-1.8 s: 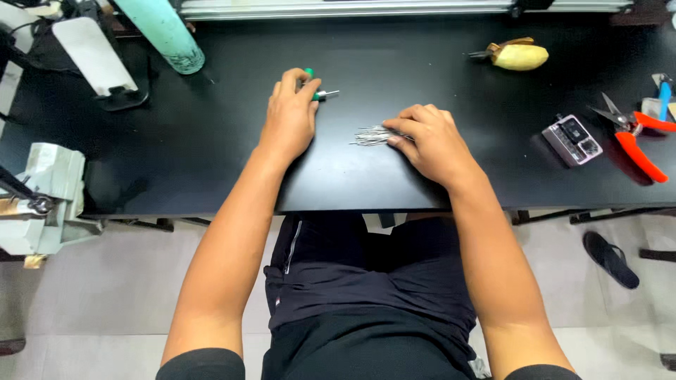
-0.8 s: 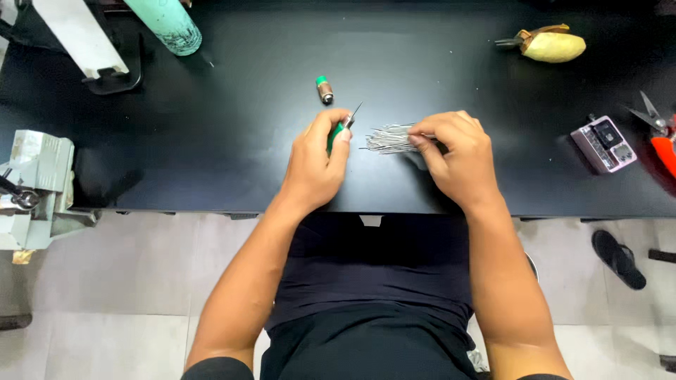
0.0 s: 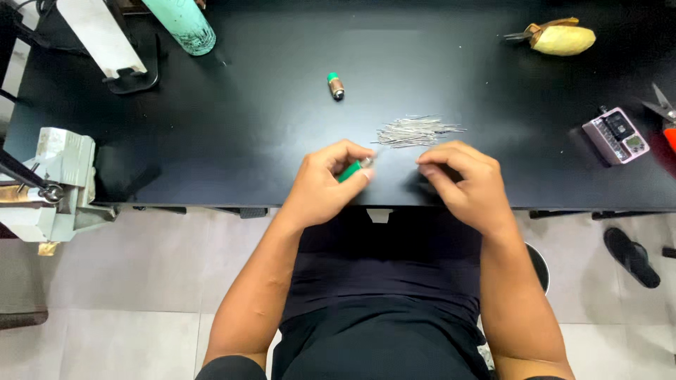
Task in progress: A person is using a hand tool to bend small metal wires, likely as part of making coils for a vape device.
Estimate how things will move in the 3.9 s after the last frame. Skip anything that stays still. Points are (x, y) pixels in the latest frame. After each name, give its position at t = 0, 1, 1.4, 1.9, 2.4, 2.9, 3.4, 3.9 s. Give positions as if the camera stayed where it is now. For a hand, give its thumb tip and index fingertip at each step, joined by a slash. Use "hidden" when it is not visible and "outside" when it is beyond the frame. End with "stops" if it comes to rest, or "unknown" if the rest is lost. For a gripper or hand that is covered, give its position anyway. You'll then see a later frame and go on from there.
green-handled coiling rod: (355, 169) (396, 241) (390, 251) (389, 255) (353, 223) (384, 219) (401, 234) (402, 245)
brown and green coil winder cap: (335, 85) (335, 85) (335, 85) (335, 85) (390, 146) (456, 219) (447, 236) (435, 248)
thin metal wire: (416, 169) (436, 241) (426, 253) (415, 248) (367, 200) (397, 192) (422, 213) (423, 230)
left hand: (367, 167)/(372, 152) (410, 250)/(415, 244) (402, 260)/(422, 245) (395, 270)/(418, 259) (364, 233)/(370, 213) (394, 229)/(398, 207) (416, 244)/(420, 223) (414, 257)/(412, 229)
right hand: (422, 166)/(419, 165) (451, 224)/(448, 232) (447, 229)/(440, 240) (429, 221)/(431, 226) unknown

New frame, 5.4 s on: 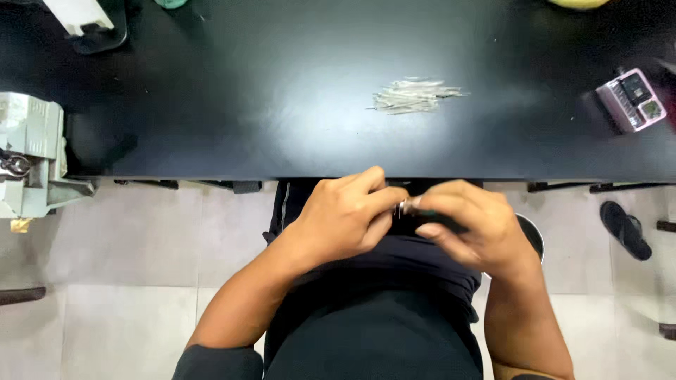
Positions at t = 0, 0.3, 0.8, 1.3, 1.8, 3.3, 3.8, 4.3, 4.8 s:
green-handled coiling rod: (394, 209) (393, 211) (348, 167) (279, 121) (343, 154) (387, 199) (391, 211) (389, 208) (387, 199)
brown and green coil winder cap: (416, 207) (425, 213) (486, 142) hidden hidden hidden hidden hidden (448, 200)
thin metal wire: (402, 208) (409, 211) (346, 153) (293, 105) (300, 104) stops
thin metal wire: hidden hidden hidden hidden hidden (431, 188) (422, 208) (420, 192) (407, 179)
left hand: (387, 204)/(404, 200) (393, 207)/(420, 178) (363, 182)/(362, 120) (299, 115)/(272, 88) (368, 150)/(360, 124) (408, 203)/(421, 193) (415, 218)/(424, 209) (401, 221)/(422, 198) (400, 211)/(407, 183)
right hand: (427, 207)/(417, 196) (437, 193)/(439, 235) (466, 148)/(461, 127) (414, 111)/(414, 77) (429, 113)/(431, 106) (450, 168)/(443, 174) (436, 182)/(428, 195) (442, 181)/(432, 165) (441, 213)/(446, 204)

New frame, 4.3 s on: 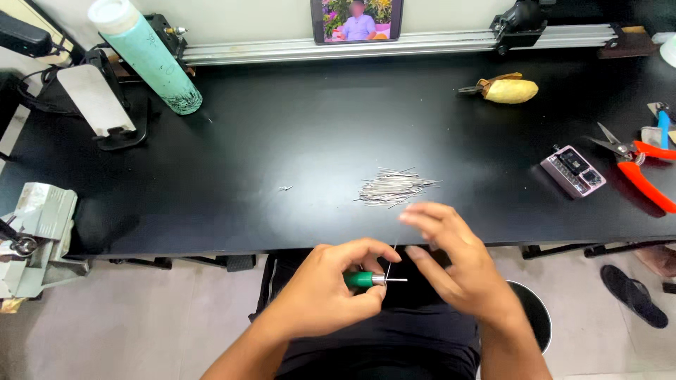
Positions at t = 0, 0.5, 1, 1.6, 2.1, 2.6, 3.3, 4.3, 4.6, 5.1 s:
green-handled coiling rod: (367, 280) (366, 271) (377, 280) (370, 277) (372, 274) (370, 273) (279, 200) (356, 269) (364, 282) (361, 268)
brown and green coil winder cap: hidden (415, 270) (412, 281) (402, 275) (399, 272) (402, 273) hidden hidden hidden (422, 241)
thin metal wire: (391, 263) (380, 252) (396, 260) (384, 277) (382, 277) (386, 273) (312, 186) stops
thin metal wire: hidden hidden hidden hidden hidden hidden hidden hidden (395, 271) (380, 242)
left hand: (379, 292)/(397, 269) (378, 283)/(383, 255) (386, 292)/(383, 258) (371, 282)/(392, 259) (373, 281)/(387, 269) (372, 276)/(390, 247) (306, 197)/(283, 180) (374, 269)/(383, 257) (383, 287)/(392, 269) (377, 281)/(387, 266)
right hand: (414, 253)/(403, 237) (417, 283)/(420, 273) (417, 276)/(418, 283) (417, 264)/(407, 277) (414, 271)/(401, 266) (409, 258)/(415, 297) (413, 204)/(407, 190) (420, 206)/(418, 217) (413, 241)/(410, 252) (419, 251)/(402, 224)

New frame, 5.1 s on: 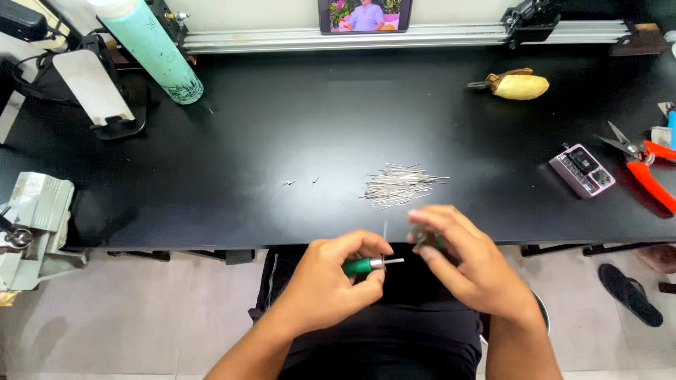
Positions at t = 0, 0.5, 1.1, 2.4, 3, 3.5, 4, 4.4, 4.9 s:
green-handled coiling rod: (364, 265) (365, 262) (378, 275) (375, 266) (319, 214) (316, 226) (366, 264) (374, 271) (368, 257)
brown and green coil winder cap: (427, 239) (414, 257) (408, 274) (409, 268) (444, 197) hidden hidden hidden (424, 258)
thin metal wire: (384, 239) (380, 238) (388, 261) (392, 264) (346, 215) (314, 180) stops
thin metal wire: hidden hidden hidden hidden hidden hidden (399, 251) (401, 264) (381, 229)
left hand: (381, 278)/(390, 263) (377, 275)/(386, 246) (379, 284)/(388, 253) (376, 271)/(392, 243) (343, 225)/(336, 183) (336, 219)/(333, 203) (384, 266)/(392, 255) (395, 283)/(408, 268) (381, 267)/(385, 245)
right hand: (424, 249)/(407, 221) (421, 268)/(415, 257) (421, 252)/(428, 291) (414, 250)/(418, 279) (432, 212)/(424, 190) (408, 190)/(408, 193) (420, 224)/(414, 234) (422, 236)/(414, 250) (423, 266)/(421, 256)

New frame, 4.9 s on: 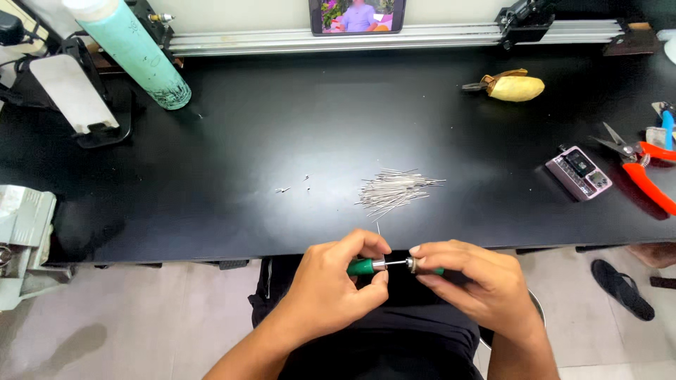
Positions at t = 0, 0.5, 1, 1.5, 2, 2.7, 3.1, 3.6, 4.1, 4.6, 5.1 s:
green-handled coiling rod: (367, 266) (373, 274) (368, 275) (372, 276) (373, 276) (279, 204) (337, 254) (368, 285) (363, 266) (367, 273) (376, 267)
brown and green coil winder cap: (424, 266) (411, 275) (405, 276) (404, 275) (405, 277) hidden hidden hidden (419, 263) (400, 271) (400, 263)
thin metal wire: (379, 239) (394, 297) (387, 292) (390, 269) (390, 277) (293, 194) stops
thin metal wire: hidden hidden hidden hidden hidden hidden hidden (404, 270) (376, 242) (386, 272) (382, 273)
left hand: (380, 277)/(384, 253) (383, 286)/(389, 268) (376, 281)/(388, 264) (377, 279)/(397, 249) (375, 279)/(392, 249) (309, 202)/(290, 181) (359, 248)/(364, 237) (392, 294)/(403, 279) (376, 279)/(380, 254) (379, 286)/(389, 266) (370, 273)/(390, 262)
right hand: (423, 274)/(420, 264) (414, 284)/(408, 276) (409, 284)/(400, 275) (408, 273)/(403, 272) (411, 263)/(420, 292) (416, 203)/(412, 189) (425, 190)/(421, 196) (419, 243)/(418, 257) (416, 275)/(416, 262) (413, 283)/(407, 281) (416, 268)/(410, 275)

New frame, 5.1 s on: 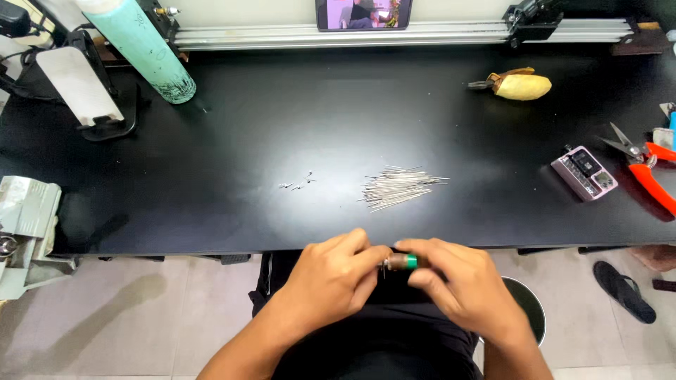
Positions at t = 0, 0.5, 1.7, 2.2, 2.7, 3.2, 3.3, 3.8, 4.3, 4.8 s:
green-handled coiling rod: (377, 265) (378, 270) (293, 205) (321, 237) (351, 251) (362, 267) (365, 269) (371, 277) (367, 255) (371, 266)
brown and green coil winder cap: (401, 262) (398, 268) (457, 202) (457, 211) (456, 221) (455, 232) (462, 229) (440, 248) (429, 252) (403, 267)
thin metal wire: (383, 270) (384, 271) hidden (319, 168) stops
thin metal wire: hidden hidden hidden hidden hidden (414, 253) (422, 251) (403, 264) (380, 230) (391, 266)
left hand: (371, 271)/(392, 260) (370, 271)/(385, 263) (318, 212)/(306, 174) (345, 228)/(344, 210) (378, 249)/(381, 243) (379, 269)/(389, 259) (381, 274)/(382, 264) (391, 286)/(401, 271) (381, 267)/(383, 246) (383, 277)/(393, 259)
right hand: (418, 267)/(412, 273) (408, 275)/(399, 257) (435, 210)/(428, 185) (413, 189)/(411, 192) (421, 186)/(417, 190) (429, 220)/(431, 233) (433, 222)/(431, 235) (412, 236)/(415, 250) (422, 262)/(423, 241) (419, 279)/(412, 278)

